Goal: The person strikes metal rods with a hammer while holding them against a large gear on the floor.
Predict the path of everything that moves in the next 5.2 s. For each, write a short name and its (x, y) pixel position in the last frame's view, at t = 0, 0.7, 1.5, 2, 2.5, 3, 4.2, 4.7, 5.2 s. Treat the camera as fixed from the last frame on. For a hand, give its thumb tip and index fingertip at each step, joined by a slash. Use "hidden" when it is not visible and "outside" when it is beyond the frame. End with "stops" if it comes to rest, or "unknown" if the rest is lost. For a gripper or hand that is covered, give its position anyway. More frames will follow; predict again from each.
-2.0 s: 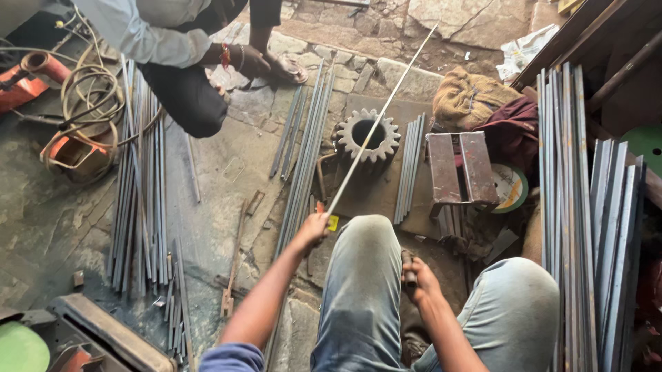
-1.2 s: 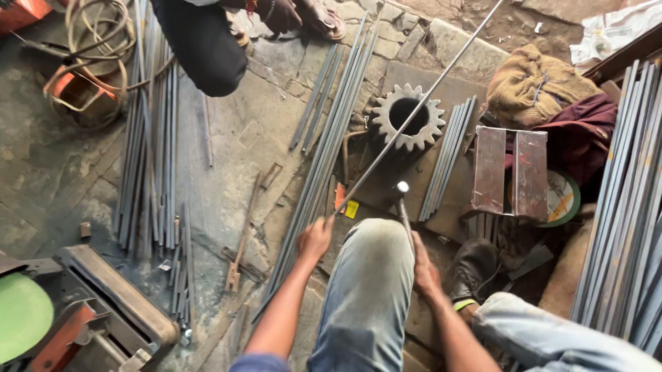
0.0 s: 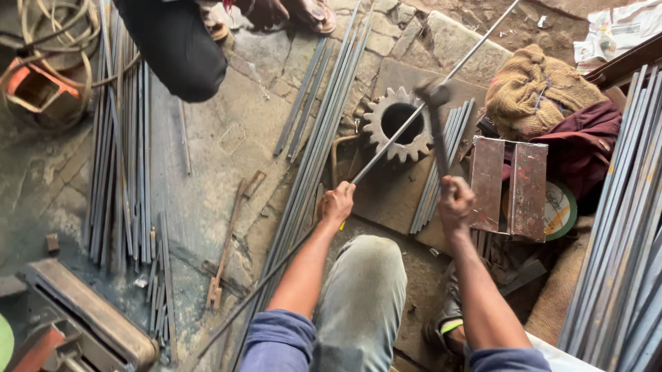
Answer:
long square metal rod: (362, 174) (335, 209) (314, 212) (387, 253) (328, 252) (325, 228) (337, 241) (339, 227) (413, 111)
hammer: (439, 139) (443, 130) (423, 173) (413, 142) (420, 176) (444, 178) (508, 98) (428, 167) (425, 174)
left hand: (353, 185)/(348, 190) (304, 241)/(304, 241) (283, 249)/(279, 255) (413, 200)/(404, 190) (378, 197)/(373, 196) (277, 295)/(273, 283) outside/(262, 361) (278, 360)/(273, 343) (343, 237)/(344, 214)
right hand: (447, 179)/(441, 186) (456, 177)/(445, 185) (431, 207)/(432, 220) (428, 208)/(427, 224) (429, 209)/(426, 227) (456, 208)/(436, 226) (478, 166)/(462, 167) (432, 199)/(434, 215) (430, 208)/(430, 224)

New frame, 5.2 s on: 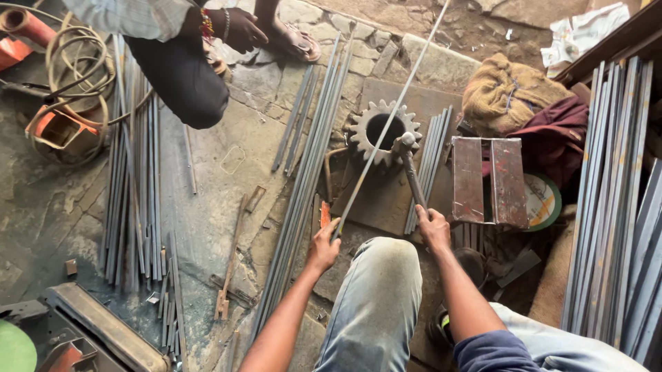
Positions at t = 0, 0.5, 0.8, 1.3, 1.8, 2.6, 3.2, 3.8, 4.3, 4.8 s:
long square metal rod: (393, 116) (436, 123) (505, 116) (495, 117) (390, 137) (386, 152) (435, 108) (531, 95) (408, 117) (406, 119)
hammer: (412, 174) (406, 162) (409, 170) (408, 171) (420, 175) (420, 158) (410, 154) (413, 172) (433, 177) (493, 118)
left hand: (338, 239)/(337, 216) (418, 204)/(425, 212) (502, 143)/(523, 160) (492, 137)/(514, 157) (349, 239)/(352, 250) (320, 297)/(324, 309) (406, 184)/(421, 198) (529, 111)/(549, 143) (363, 221)/(362, 230) (351, 211)/(348, 218)
right hand: (418, 205)/(421, 221) (417, 207)/(420, 223) (415, 213)/(420, 225) (417, 213)/(419, 229) (431, 203)/(420, 225) (424, 191)/(423, 209) (420, 211)/(423, 226) (417, 216)/(423, 215) (436, 206)/(426, 226) (464, 173)/(450, 178)

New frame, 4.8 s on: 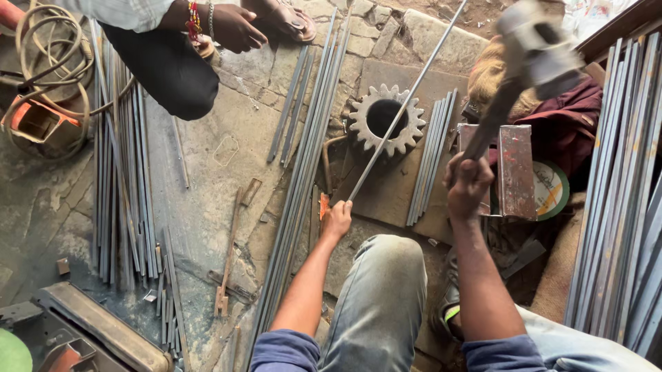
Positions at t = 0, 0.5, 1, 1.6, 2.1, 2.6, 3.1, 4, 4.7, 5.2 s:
long square metal rod: (405, 103) (403, 102) (405, 100) (473, 85) (554, 81) (424, 94) (399, 126) (400, 117) (548, 95) (550, 98)
hammer: (502, 103) (456, 107) (416, 157) (413, 151) (414, 160) (420, 168) (474, 128) (421, 164) stops
left hand: (349, 201)/(346, 208) (339, 220)/(336, 225) (335, 231)/(335, 239) (450, 174)/(458, 187) (546, 108)/(575, 135) (387, 195)/(379, 208) (313, 278)/(310, 273) (330, 263)/(326, 262) (542, 146)/(564, 179) (549, 140)/(573, 169)
right hand: (469, 164)/(453, 169) (451, 160)/(443, 177) (424, 190)/(423, 207) (421, 205)/(431, 206) (416, 220)/(431, 216) (423, 202)/(422, 223) (471, 179)/(452, 195) (422, 198)/(428, 214) (427, 206)/(426, 212) (428, 205)/(427, 210)

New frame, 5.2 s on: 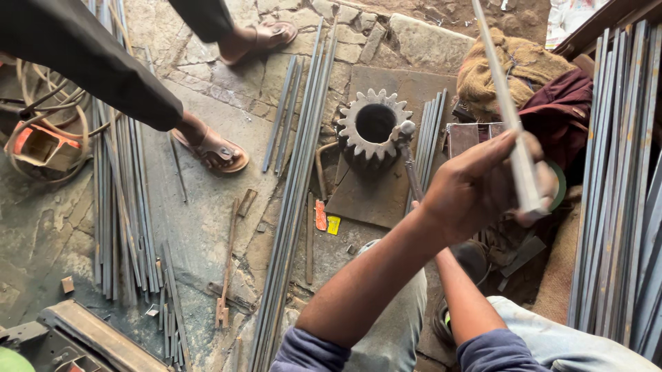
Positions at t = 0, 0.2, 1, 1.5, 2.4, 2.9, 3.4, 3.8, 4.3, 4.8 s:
long square metal rod: (502, 91) (427, 102) (382, 125) (388, 123) (448, 98) (391, 125) (422, 81) (402, 92) (383, 119) (328, 223)
hammer: (410, 163) (407, 139) (403, 151) (411, 165) (405, 138) (414, 159) (416, 165) (420, 152) (399, 146) (403, 146)
left hand: (504, 133)/(529, 160) (412, 193)/(423, 180) (321, 256)/(320, 265) (346, 238)/(352, 250) (428, 148)/(462, 160) (317, 274)/(319, 274) (369, 174)/(365, 170) (348, 195)/(347, 193) (326, 227)/(327, 228) (301, 272)/(304, 272)
right hand: (415, 205)/(415, 209) (423, 196)/(417, 213) (410, 183)/(417, 194) (412, 198)/(421, 208) (415, 199)/(424, 203) (421, 193)/(428, 205) (420, 199)/(424, 214) (427, 187)/(424, 206) (411, 170)/(411, 187) (413, 179)/(414, 196)

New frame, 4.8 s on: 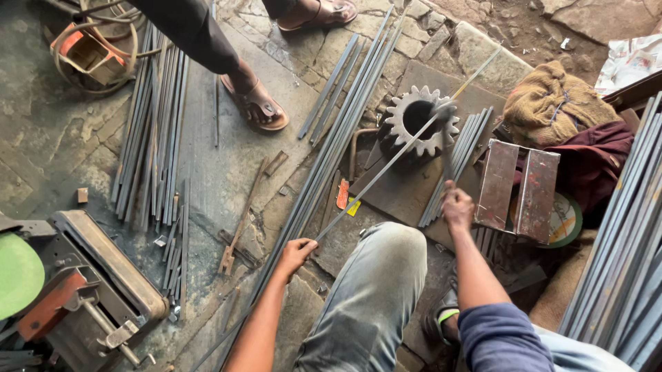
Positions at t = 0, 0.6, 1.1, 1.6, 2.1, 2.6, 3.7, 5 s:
long square metal rod: (352, 205) (318, 202) (380, 210) (335, 203) (346, 216) (329, 203) (329, 218) (415, 232)
hammer: (447, 148) (442, 168) (440, 149) (473, 153) (446, 154) (443, 168) (499, 137) hidden
left hand: (315, 243)/(317, 245) (356, 179)/(344, 181) (422, 174)/(413, 170) (301, 233)/(298, 232) (283, 285)/(285, 286) (339, 195)/(338, 206) (278, 274)/(277, 264) (437, 200)/(424, 188)
right hand: (449, 180)/(444, 198) (445, 195)/(439, 218) (438, 200)/(435, 215) (467, 189)/(451, 205) (451, 183)/(449, 200) (443, 192)/(440, 216) (492, 184)/(469, 196) (451, 198)/(443, 220)

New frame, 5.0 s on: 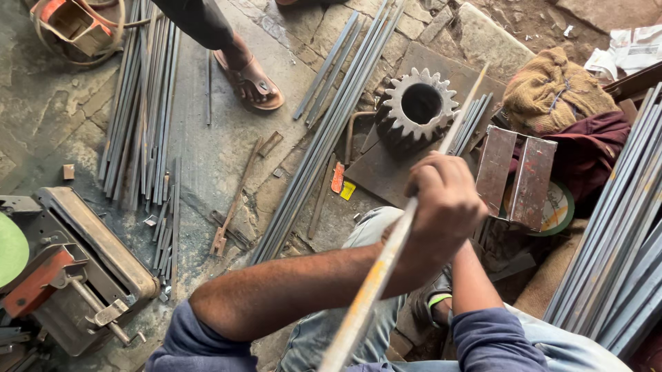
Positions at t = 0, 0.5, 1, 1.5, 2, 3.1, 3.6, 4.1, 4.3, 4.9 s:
long square metal rod: (410, 212) (317, 204) (367, 180) (348, 196) (353, 192) (565, 91) outside (507, 86) (442, 93) (448, 90)
hammer: hidden (460, 155) (512, 102) (487, 101) (444, 145) (436, 149) (438, 154) (435, 136) (434, 156) (437, 156)
left hand: (434, 180)/(421, 167) (305, 215)/(304, 209) (289, 274)/(292, 259) (264, 308)/(267, 289) (274, 296)/(273, 280) (537, 177)/(544, 188) (655, 140)/(651, 188) (461, 147)/(475, 163) (356, 191)/(350, 199) (365, 179)/(359, 186)
right hand: (446, 184)/(438, 206) (460, 183)/(442, 202) (493, 147)/(473, 152) (476, 150)/(457, 163) (445, 173)/(433, 190) (436, 182)/(426, 199) (438, 184)/(427, 204) (428, 201)/(431, 194) (436, 187)/(425, 204) (442, 186)/(430, 205)

